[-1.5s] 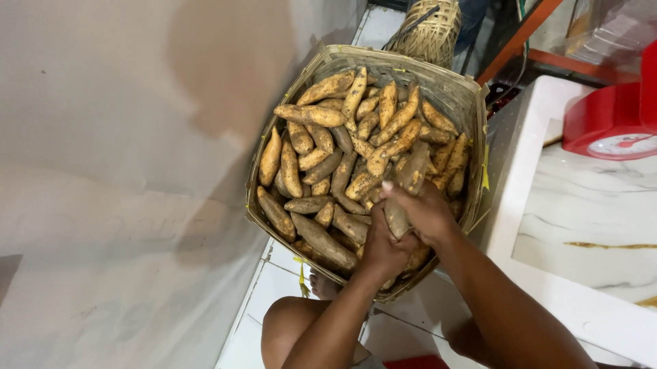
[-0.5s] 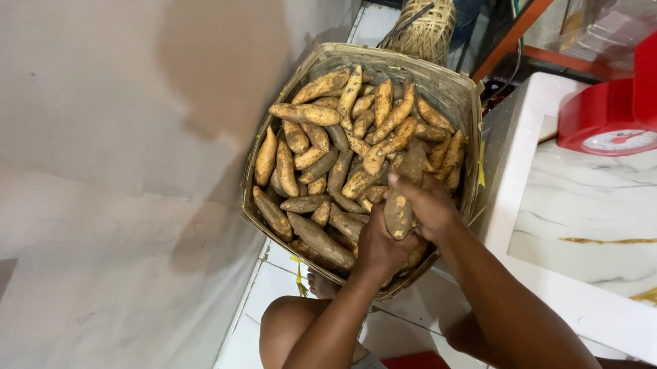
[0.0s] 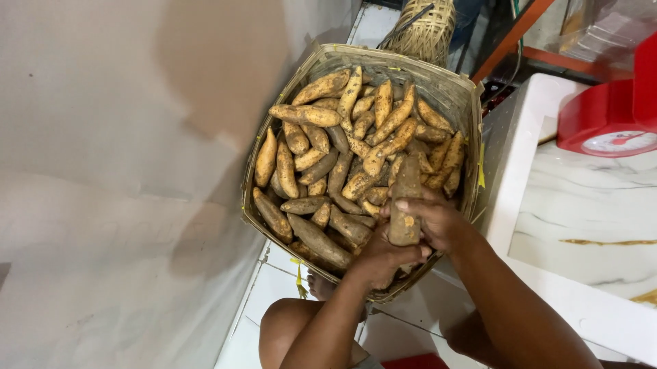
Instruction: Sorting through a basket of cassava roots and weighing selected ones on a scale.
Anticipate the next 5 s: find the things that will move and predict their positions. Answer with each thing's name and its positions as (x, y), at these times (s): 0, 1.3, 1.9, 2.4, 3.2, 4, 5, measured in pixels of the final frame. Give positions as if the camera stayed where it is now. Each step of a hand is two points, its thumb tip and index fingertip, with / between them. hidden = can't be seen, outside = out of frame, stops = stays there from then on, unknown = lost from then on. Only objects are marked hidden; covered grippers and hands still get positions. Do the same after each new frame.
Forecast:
large brown cassava root: (406, 205) (407, 202) (407, 217) (421, 212) (410, 208) (407, 197) (408, 202)
left hand: (427, 249)/(420, 236) (418, 237)/(405, 222) (423, 241)/(425, 240) (432, 255)/(432, 249) (426, 242)/(418, 221) (417, 240)/(407, 217) (419, 243)/(405, 224)
right hand: (395, 204)/(387, 191) (386, 189)/(394, 185) (398, 194)/(386, 194) (409, 202)/(403, 193) (404, 181)/(394, 184) (385, 209)/(395, 199) (402, 177)/(400, 185)

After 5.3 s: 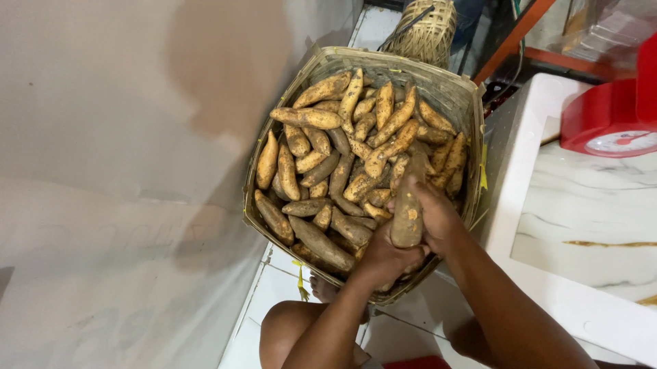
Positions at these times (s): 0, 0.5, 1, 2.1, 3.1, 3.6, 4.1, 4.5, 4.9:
left hand: (422, 253)/(420, 240) (426, 254)/(423, 246) (422, 263)/(420, 245) (422, 259)/(413, 230) (420, 259)/(416, 237) (421, 258)/(411, 235) (418, 254)/(418, 233) (416, 251)/(416, 227) (422, 253)/(424, 232)
right hand: (411, 175)/(396, 184) (413, 179)/(386, 198) (424, 169)/(398, 196) (389, 202)/(398, 194) (405, 177)/(399, 203) (401, 187)/(400, 204) (396, 199)/(393, 202) (387, 213)/(386, 205) (420, 169)/(393, 201)

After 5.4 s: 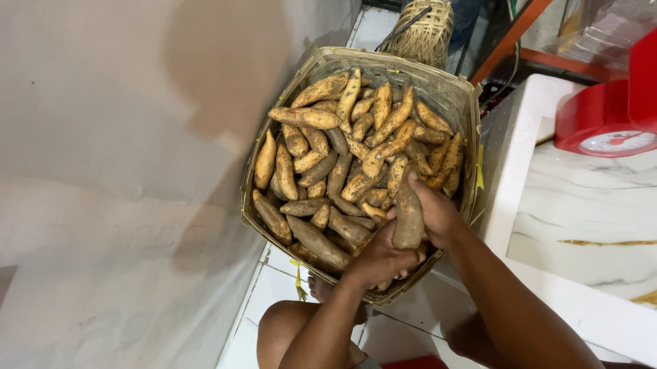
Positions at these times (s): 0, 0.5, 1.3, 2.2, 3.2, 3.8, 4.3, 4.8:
large brown cassava root: (409, 214) (410, 215) (403, 206) (409, 210) (413, 217) (410, 212) (410, 217) (420, 220)
left hand: (416, 255)/(420, 230) (418, 252)/(419, 233) (411, 253)/(414, 229) (419, 251)/(405, 232) (417, 251)/(425, 238) (421, 252)/(409, 234) (425, 253)/(424, 236) (434, 268)/(419, 242)
right hand: (408, 178)/(392, 201) (404, 172)/(395, 198) (382, 212)/(388, 199) (414, 169)/(396, 194) (401, 195)/(396, 184) (411, 183)/(393, 200) (400, 209)/(392, 204) (417, 185)/(418, 184)

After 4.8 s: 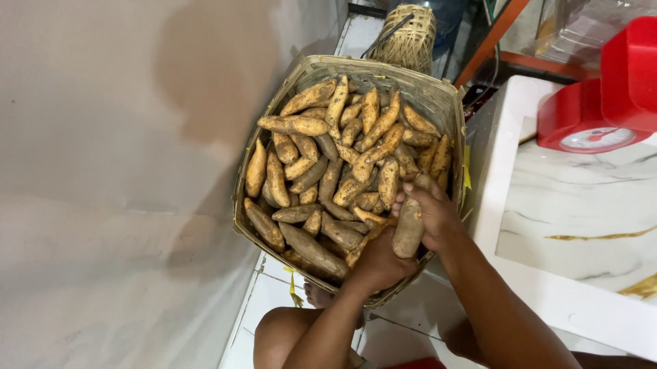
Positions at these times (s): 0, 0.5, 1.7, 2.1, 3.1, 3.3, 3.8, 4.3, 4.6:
large brown cassava root: (410, 220) (417, 215) outside outside outside outside outside outside outside
left hand: (424, 267)/(409, 243) (399, 251)/(387, 231) (429, 277)/(414, 262) (422, 273)/(409, 259) (419, 268)/(404, 253) (414, 270)/(403, 256) stops
right hand: (405, 186)/(406, 185) (424, 207)/(422, 195) outside outside outside outside outside outside (613, 160)/(647, 136)

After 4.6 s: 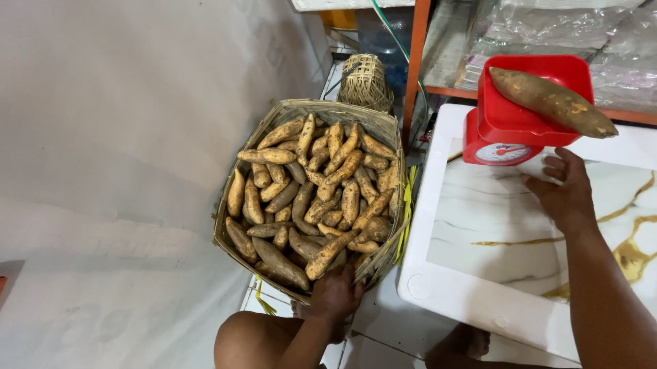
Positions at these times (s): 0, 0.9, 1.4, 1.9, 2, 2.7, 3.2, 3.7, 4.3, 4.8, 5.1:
curved yellow-orange cassava root: (374, 208) (374, 208) (374, 208) (374, 208) (374, 208) (374, 208) (374, 208) (374, 208) (374, 208) (356, 198) (341, 214)
red kitchen scale: (523, 114) (517, 120) stops
left hand: (361, 283)/(354, 269) (361, 283)/(354, 269) (362, 283)/(354, 272) (363, 284)/(354, 262) (362, 284)/(355, 263) (360, 283)/(351, 272) (361, 283)/(352, 271) (365, 285)/(359, 275) (367, 291)/(364, 263) (351, 254)/(354, 246) (334, 223)/(346, 217)
right hand: (527, 176)/(555, 153) (515, 162)/(525, 128) (504, 173)/(513, 130) (516, 198)/(535, 179) (503, 216)/(517, 199) (446, 246)/(452, 235) (443, 241)/(449, 231) (370, 206)/(363, 200) (333, 184)/(338, 172) (356, 227)/(369, 200) (339, 257)/(348, 226)

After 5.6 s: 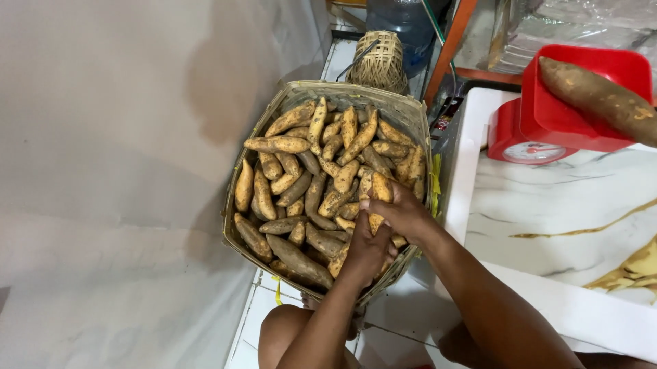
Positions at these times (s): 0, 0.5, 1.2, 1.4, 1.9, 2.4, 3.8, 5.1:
curved yellow-orange cassava root: (379, 202) (383, 206) (396, 198) (390, 192) (398, 210) (393, 204) (398, 203) (394, 198)
left hand: (386, 220)/(372, 205) (365, 217)/(384, 214) (399, 216)/(392, 204) (397, 214)/(381, 193) (388, 198)/(403, 202) (383, 202)/(395, 208) (415, 232)/(405, 214) (400, 222)/(385, 197)
right hand: (380, 198)/(381, 191) (371, 203)/(374, 192) (414, 153)/(384, 188) (381, 189)/(389, 173) (381, 184)/(384, 178) (378, 185)/(384, 181) (380, 197)/(384, 188) (377, 191)/(383, 183)

